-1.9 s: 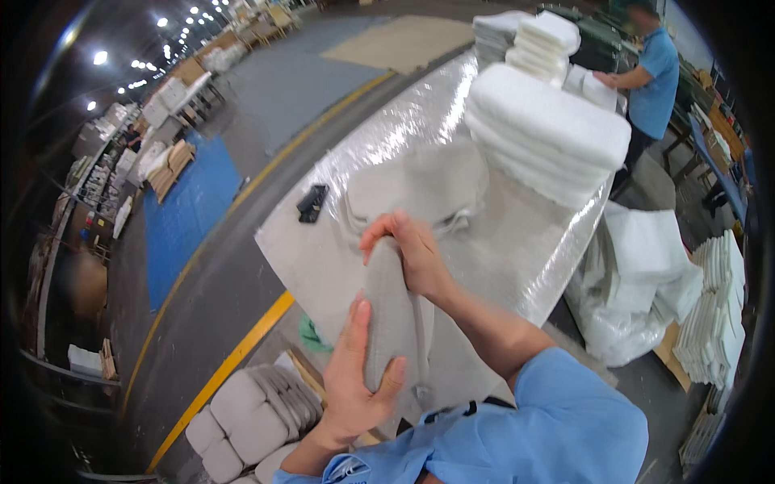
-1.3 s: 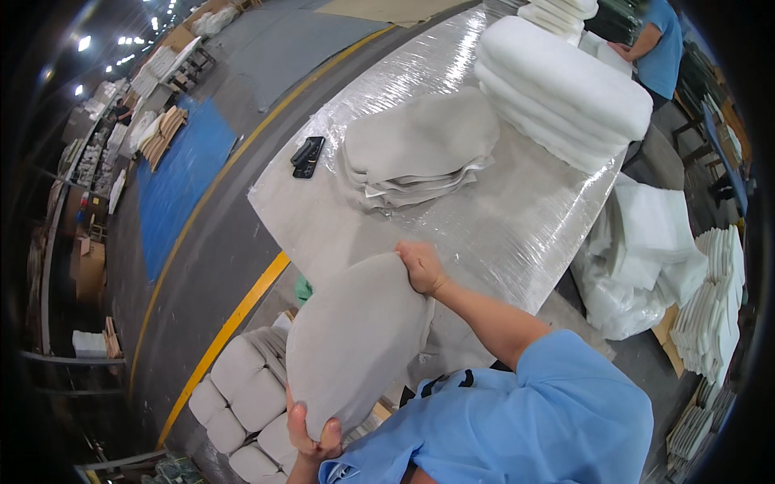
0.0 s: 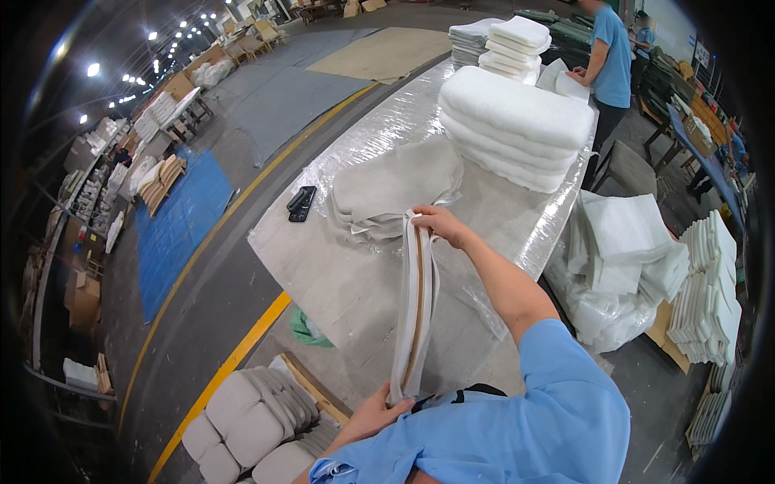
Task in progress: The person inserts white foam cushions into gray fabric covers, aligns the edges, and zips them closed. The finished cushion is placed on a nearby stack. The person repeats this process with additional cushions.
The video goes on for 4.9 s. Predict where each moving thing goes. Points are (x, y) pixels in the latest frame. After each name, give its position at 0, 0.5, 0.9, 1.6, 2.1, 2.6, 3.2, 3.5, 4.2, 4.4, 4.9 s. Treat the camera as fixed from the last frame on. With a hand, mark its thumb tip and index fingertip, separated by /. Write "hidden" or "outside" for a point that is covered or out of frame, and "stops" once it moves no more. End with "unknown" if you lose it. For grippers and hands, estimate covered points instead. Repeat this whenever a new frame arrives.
gray fabric-covered cushion: (415, 311) (417, 311) (408, 316) (410, 299) (403, 300) (419, 307) (419, 309) (416, 313) (410, 300) (401, 294) (407, 305)
left hand: (413, 400)/(399, 384) (414, 284)/(400, 266) (380, 225)/(384, 232) (382, 232)/(387, 234) (383, 244)/(386, 245) (381, 223)/(387, 233) (391, 235)/(403, 229) (386, 232)/(406, 234) (394, 217)/(409, 240) (386, 210)/(401, 237) (374, 215)/(386, 211)
right hand: (411, 216)/(407, 214) (395, 216)/(394, 221) (387, 217)/(389, 223) (399, 228)/(397, 233) (397, 245)/(397, 247) (398, 226)/(395, 228) (399, 238)/(389, 232) (394, 238)/(390, 240) (394, 257)/(392, 259) (390, 258)/(387, 260) (408, 173)/(389, 182)

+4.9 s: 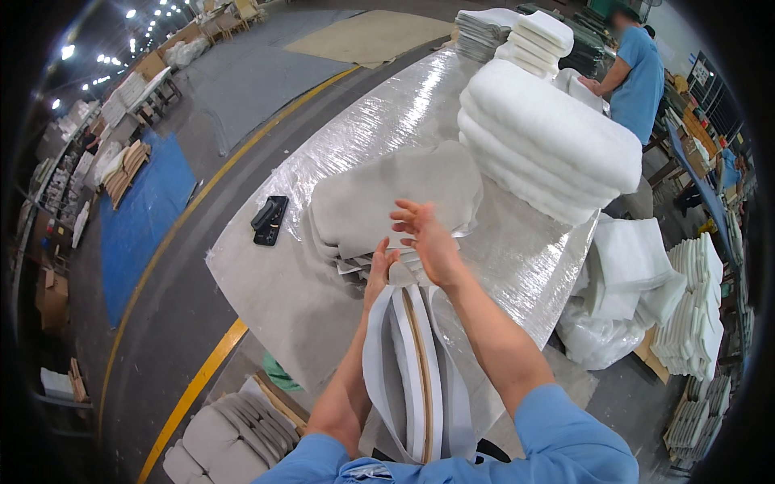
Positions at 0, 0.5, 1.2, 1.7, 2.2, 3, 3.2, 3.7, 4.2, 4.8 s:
gray fabric-covered cushion: (415, 365) (416, 368) (414, 371) (426, 377) (418, 365) (414, 368) (423, 370) (429, 376) (418, 391) (435, 381)
left hand: (373, 250)/(385, 239) (394, 240)/(384, 221) (379, 241)/(410, 259) (407, 245)/(431, 273) (382, 240)/(396, 229) (391, 232)/(404, 233) (390, 219)/(410, 221) (451, 214)/(473, 231) (420, 229)/(452, 228) (396, 420)/(396, 410)
right hand: (430, 203)/(396, 206) (407, 229)/(391, 212) (389, 292)/(387, 288) (413, 311)/(410, 310) (413, 203)/(391, 203) (421, 269)/(411, 245) (413, 284)/(401, 269) (403, 291)/(402, 288) (403, 313)/(403, 308) (459, 254)/(441, 276)

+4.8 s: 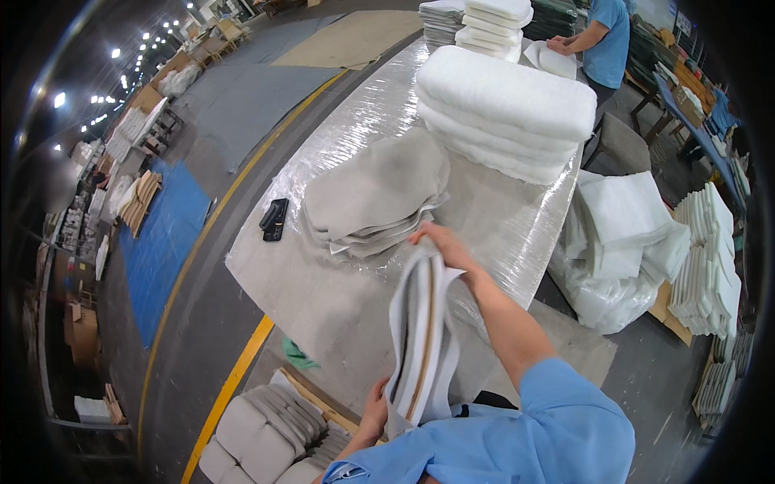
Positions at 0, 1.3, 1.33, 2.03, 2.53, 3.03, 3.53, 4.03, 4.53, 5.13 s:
gray fabric-covered cushion: (421, 339) (444, 393) (443, 392) (439, 381) (423, 392) (405, 349) (398, 347) (436, 384) (441, 397) (439, 396)
left hand: (394, 381)/(397, 374) (390, 382)/(378, 365) (394, 380)/(382, 363) (398, 361)/(393, 369) (364, 417)/(363, 406) (354, 368)/(355, 361) (371, 324)/(371, 319) (415, 401)/(405, 403) (400, 390)/(392, 389) (404, 379)/(395, 380)
right hand: (422, 221)/(411, 242) (469, 340)/(474, 335) (470, 338)/(475, 335) (464, 319)/(467, 318) (480, 391)/(470, 364) (432, 348)/(417, 323) (421, 379)/(424, 336) (453, 329)/(454, 320) (473, 346)/(479, 338) (438, 349)/(439, 340)

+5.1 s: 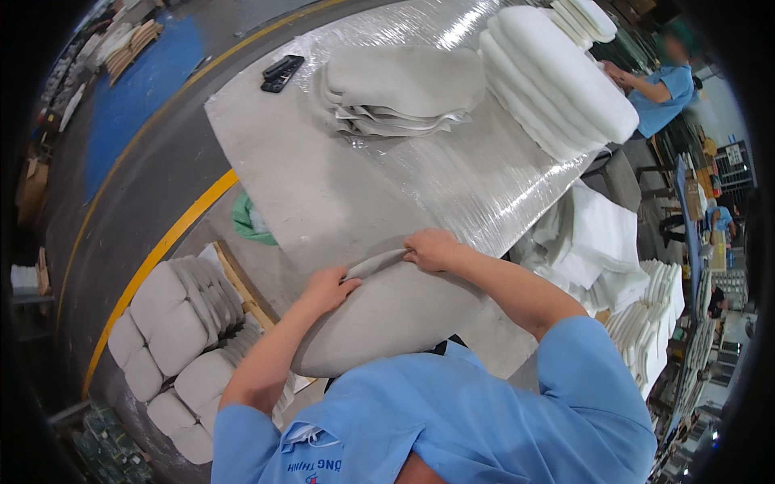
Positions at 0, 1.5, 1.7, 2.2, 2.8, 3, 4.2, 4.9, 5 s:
gray fabric-covered cushion: (390, 312) (379, 313) (365, 300) (375, 289) (387, 267) (396, 268) (354, 255) (211, 274) (189, 300)
left hand: (360, 280)/(348, 279) (292, 307)/(304, 304) (276, 290)/(288, 289) (289, 281)/(295, 291) (247, 283)/(272, 260) (256, 292)/(278, 265) (228, 235)/(254, 238) (206, 388)/(214, 386) (214, 410)/(221, 407)
right hand: (405, 260)/(408, 252) (433, 245)/(426, 248) (461, 208)/(449, 225) (461, 215)/(459, 229) (517, 222)/(494, 211) (518, 217)/(492, 212) (407, 326)/(397, 261) (187, 290)/(185, 279) (156, 316)/(159, 305)

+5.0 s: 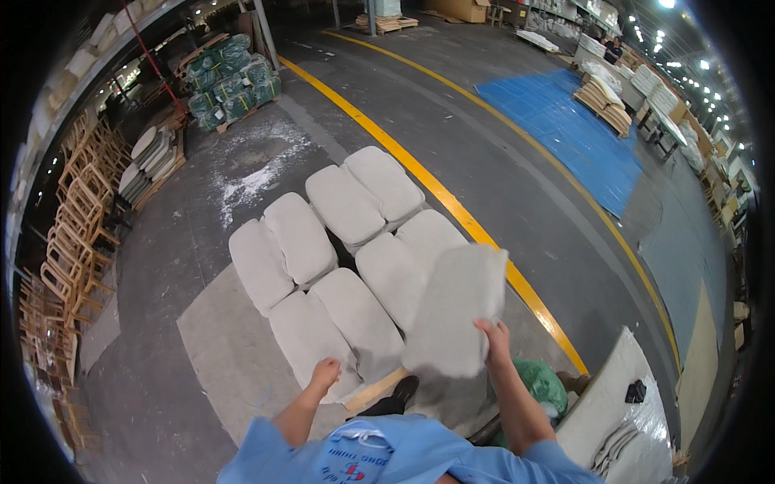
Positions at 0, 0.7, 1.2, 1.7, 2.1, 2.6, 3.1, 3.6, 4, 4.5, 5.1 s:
gray fabric-covered cushion: (455, 311) (352, 180) (352, 180) (359, 181) stops
left hand: (344, 357)/(346, 360) (329, 407)/(330, 411) (341, 261)/(341, 264) (330, 204)/(328, 206) (361, 244)/(363, 238) (440, 384)/(443, 382) (576, 435)/(581, 430) (555, 467)/(568, 459) (549, 461)/(562, 452) (554, 471)/(567, 462) (565, 479)/(598, 476)
right hand: (477, 322)/(479, 313) (374, 302)/(377, 305) (421, 316)/(437, 285) (418, 322)/(434, 291) (421, 313)/(434, 293) (531, 405)/(530, 404) outside unknown

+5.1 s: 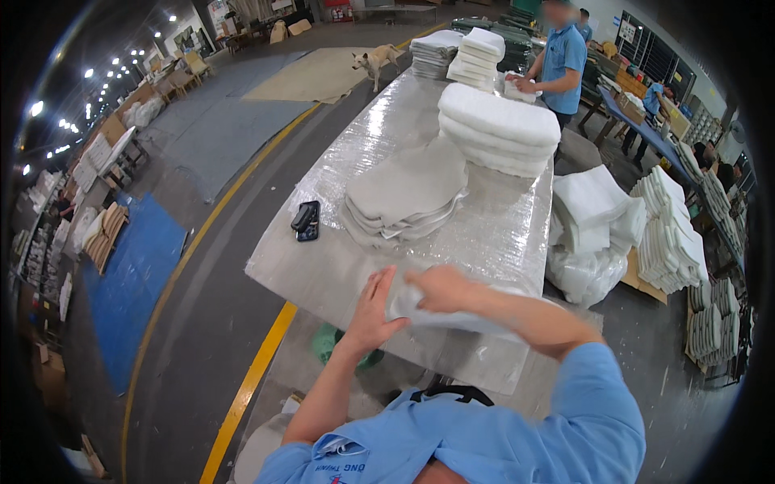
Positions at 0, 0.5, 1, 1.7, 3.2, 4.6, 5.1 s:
white foam cushion: (460, 309) (459, 329) (471, 335) (457, 344) (427, 347) (441, 358) (442, 358)
left hand: (402, 316)/(387, 268) (395, 343)/(390, 305) (445, 354)/(457, 320) (431, 359)/(444, 337) (426, 355)/(427, 341) (405, 378)/(415, 349) (406, 370)/(415, 344)
right hand: (423, 306)/(410, 277) (505, 343)/(494, 293) (494, 349)/(495, 314) (531, 330)/(518, 327) (416, 328)/(416, 335) (455, 322)/(465, 327) (440, 334)/(445, 335)

